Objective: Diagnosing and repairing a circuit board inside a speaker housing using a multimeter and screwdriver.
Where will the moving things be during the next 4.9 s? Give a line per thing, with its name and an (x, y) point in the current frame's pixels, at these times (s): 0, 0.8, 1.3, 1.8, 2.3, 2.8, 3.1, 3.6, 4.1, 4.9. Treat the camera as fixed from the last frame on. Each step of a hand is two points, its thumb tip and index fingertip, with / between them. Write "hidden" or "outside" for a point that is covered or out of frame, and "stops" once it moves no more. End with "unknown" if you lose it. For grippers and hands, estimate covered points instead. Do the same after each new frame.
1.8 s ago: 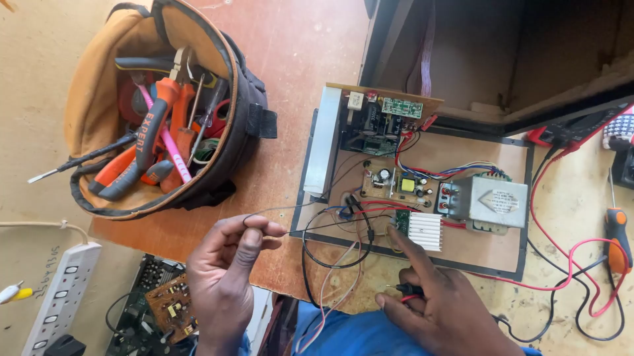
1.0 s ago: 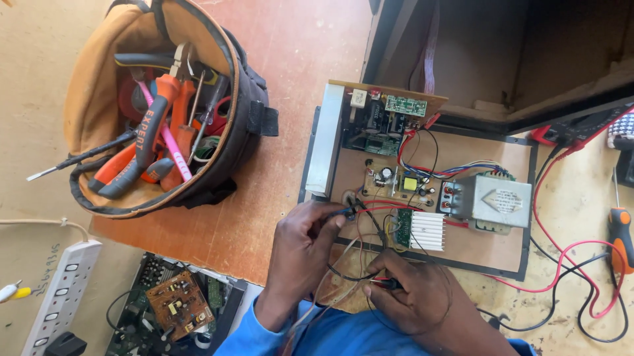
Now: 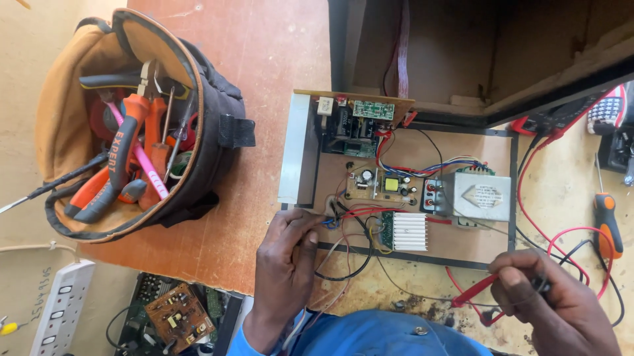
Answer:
red multimeter probe: (474, 291) (431, 302) (384, 316) (380, 328) (540, 290) (486, 290) (474, 291) (471, 299) (467, 309) (445, 315)
black multimeter probe: (540, 285) (537, 308) (477, 295) (500, 291) (529, 286) (625, 111) (615, 102) (583, 110) hidden hidden
thin black wire: (475, 223) (497, 242) (450, 241) hidden hidden hidden hidden hidden hidden hidden
left hand: (313, 231)/(324, 219) outside/(416, 316) (391, 324)/(364, 326) (358, 334)/(382, 334) outside/(537, 312) (498, 291)/(514, 284) (490, 292)/(498, 288) (490, 305)/(498, 292) (482, 308)/(500, 302) (459, 324)/(472, 305)
right hand: (508, 274)/(493, 277) (510, 319)/(485, 318) (465, 300)/(441, 271) (573, 323)/(516, 329) (543, 259)/(496, 287) (584, 97)/(596, 104) (581, 90)/(588, 99) (576, 103)/(577, 92) (605, 106)/(571, 92) (565, 93)/(570, 89)

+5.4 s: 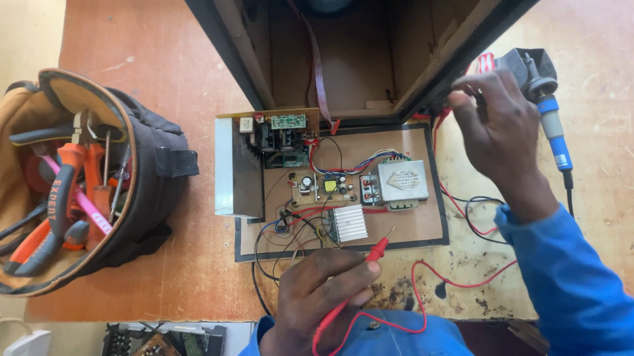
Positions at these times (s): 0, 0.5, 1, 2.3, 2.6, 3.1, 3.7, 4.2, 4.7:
red multimeter probe: (357, 280) (359, 260) (359, 259) (270, 226) (271, 227) (273, 229) (268, 295) (401, 241) (362, 214)
black multimeter probe: hidden hidden hidden (366, 180) (350, 185) (351, 172) (390, 202) (426, 206) (398, 188)
pale pink speaker wire: hidden hidden hidden hidden hidden hidden hidden (275, 312) (283, 333)
left hand: (365, 284)/(375, 269) (368, 273)/(370, 261) (363, 281)/(369, 258) (281, 228)/(284, 207) (284, 225)/(284, 203) (284, 224)/(287, 205) (286, 292)/(294, 266) outside outside
right hand: (460, 98)/(455, 98) (396, 201)/(384, 243) (382, 218)/(389, 261) (365, 203)/(342, 161) (336, 180)/(323, 183) (327, 168)/(325, 172) (383, 234)/(359, 207) (410, 229)/(399, 218) (402, 202)/(376, 192)

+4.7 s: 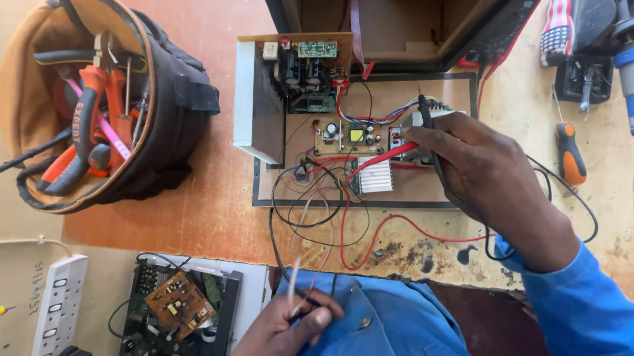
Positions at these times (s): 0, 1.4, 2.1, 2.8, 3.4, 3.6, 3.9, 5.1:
red multimeter probe: (390, 154) (383, 131) (383, 131) (383, 131) (383, 131) (383, 131) (380, 129) (383, 76)
black multimeter probe: (432, 138) (377, 117) (377, 117) (377, 117) (377, 117) (377, 117) (380, 111) (191, 109)
black power cord with plug: (275, 249) (212, 307) (251, 302) (201, 204) (182, 160) (133, 183) stops
pale pink speaker wire: (295, 275) (250, 252) stops
left hand: (327, 303)/(338, 313) outside/(64, 276) outside/(56, 319) (363, 286)/(362, 270) (358, 225)/(376, 200) (355, 138)/(377, 113) (345, 137)/(355, 122) (298, 156)/(302, 143)
right hand: (437, 149)/(408, 135) (350, 341)/outside (312, 298)/(319, 302) (334, 253)/(310, 226) (369, 240)/(368, 237) (386, 183)/(387, 188) (393, 140)/(384, 130) (377, 96)/(364, 97)

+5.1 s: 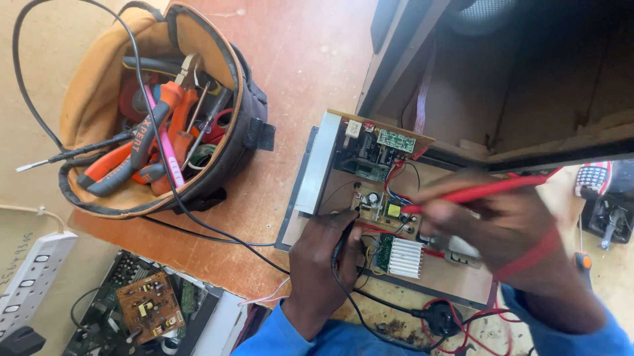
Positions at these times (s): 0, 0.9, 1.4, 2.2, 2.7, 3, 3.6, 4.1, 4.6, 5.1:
red multimeter probe: (466, 195) (382, 189) (377, 181) (381, 179) (382, 177) (384, 178) (416, 186) (396, 181) (386, 178) (387, 182)
black multimeter probe: (344, 240) (317, 236) (312, 239) (342, 233) (410, 235) (415, 252) (406, 263) (394, 255) (382, 253) (368, 248)
right hand: (448, 203)/(432, 195) (365, 191)/(368, 192) (363, 186)/(364, 189) (366, 185)/(366, 184) (361, 192)/(371, 186) (366, 188)/(371, 187) (402, 187)/(388, 191) (381, 188)/(374, 187) (372, 186)/(369, 185) (373, 186)/(369, 189)

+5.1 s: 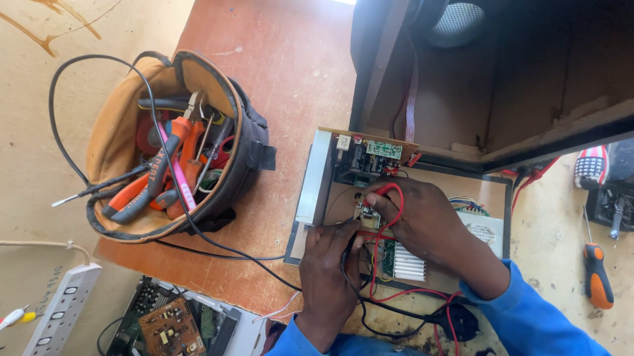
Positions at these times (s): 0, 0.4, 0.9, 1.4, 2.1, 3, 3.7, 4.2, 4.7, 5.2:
red multimeter probe: (381, 192) (380, 194) (384, 193) (384, 193) (383, 192) (432, 196) (452, 198) (450, 203) (428, 211) (413, 215)
black multimeter probe: (350, 245) (348, 246) (348, 245) (348, 245) (349, 245) (346, 240) (347, 242) (351, 245) (350, 247) (361, 260)
left hand: (358, 239)/(362, 223) (355, 240)/(359, 225) (356, 241)/(359, 223) (356, 241)/(358, 224) (357, 241)/(360, 224) (355, 241)/(357, 223) (357, 243)/(360, 226) (359, 247)/(362, 228) (360, 250)/(362, 230) (370, 247)/(373, 227)
right hand: (370, 196)/(368, 201) (368, 200)/(369, 202) (372, 196)/(372, 199) (372, 197)/(372, 198) (371, 197)/(372, 198) (425, 195)/(411, 201) (453, 194)/(433, 198) (442, 199)/(425, 200) (413, 216)/(411, 208) (401, 220)/(398, 205)

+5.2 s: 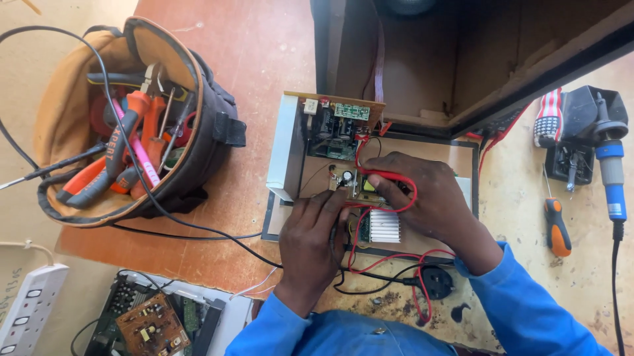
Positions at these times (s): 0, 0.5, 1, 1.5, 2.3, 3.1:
red multimeter probe: (384, 175) (379, 182) (392, 174) (462, 149) (405, 144) (432, 223)
black multimeter probe: (336, 223) (341, 203) (321, 209) (317, 201) (333, 201) (409, 247)
left hand: (344, 210)/(346, 190) (342, 201)/(347, 174) (333, 198)/(335, 181) (327, 204)/(328, 186) (329, 206)/(346, 196) (419, 263)/(425, 247)
right hand: (373, 179)/(370, 167) (367, 187)/(361, 172) (381, 176)/(373, 167) (474, 146)/(450, 147) (399, 175)/(401, 158) (442, 247)/(418, 236)

